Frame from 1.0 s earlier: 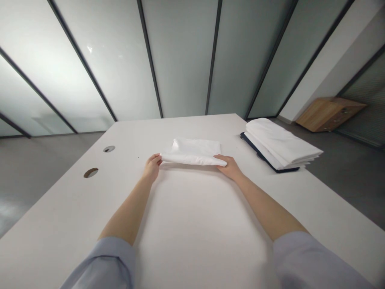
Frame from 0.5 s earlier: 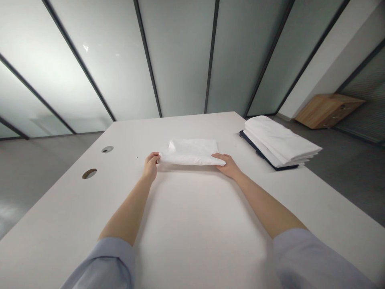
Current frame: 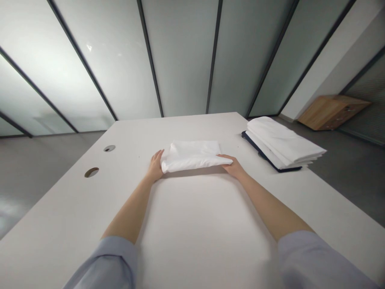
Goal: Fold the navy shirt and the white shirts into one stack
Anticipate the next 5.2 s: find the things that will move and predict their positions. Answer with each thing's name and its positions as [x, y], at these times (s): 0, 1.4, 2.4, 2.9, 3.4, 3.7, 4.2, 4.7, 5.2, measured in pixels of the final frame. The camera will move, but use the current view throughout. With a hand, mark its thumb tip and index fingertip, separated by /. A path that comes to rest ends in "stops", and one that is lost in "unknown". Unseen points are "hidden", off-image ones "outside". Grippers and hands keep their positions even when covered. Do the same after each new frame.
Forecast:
folded white shirt: [194, 157] [192, 158] [194, 162] [194, 163] [191, 163] [191, 166] [197, 163] [226, 160] [270, 131]
left hand: [167, 167]/[164, 152] [169, 160]/[167, 163] [186, 167]/[179, 156] [174, 160]/[168, 152] [159, 156]/[155, 152] stops
right hand: [217, 163]/[215, 158] [217, 158]/[216, 153] [211, 160]/[210, 158] [211, 162]/[212, 161] [199, 162]/[198, 160] [196, 168]/[198, 164] [205, 166]/[204, 165] [227, 155]/[233, 157] [272, 124]/[284, 126]

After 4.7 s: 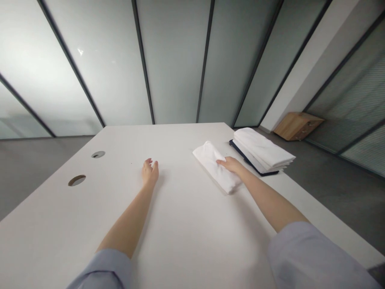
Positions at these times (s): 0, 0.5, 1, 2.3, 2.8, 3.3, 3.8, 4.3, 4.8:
folded white shirt: [217, 166] [253, 140] [265, 143] stops
left hand: [155, 162]/[152, 159] [155, 162]/[152, 159] [156, 166]/[152, 159] [161, 168]/[159, 160] [174, 175]/[166, 164] [175, 176]/[166, 166] unknown
right hand: [218, 161]/[223, 163] [255, 134]/[264, 136] [265, 145]/[273, 146] [240, 139]/[240, 134] [194, 173]/[199, 162] stops

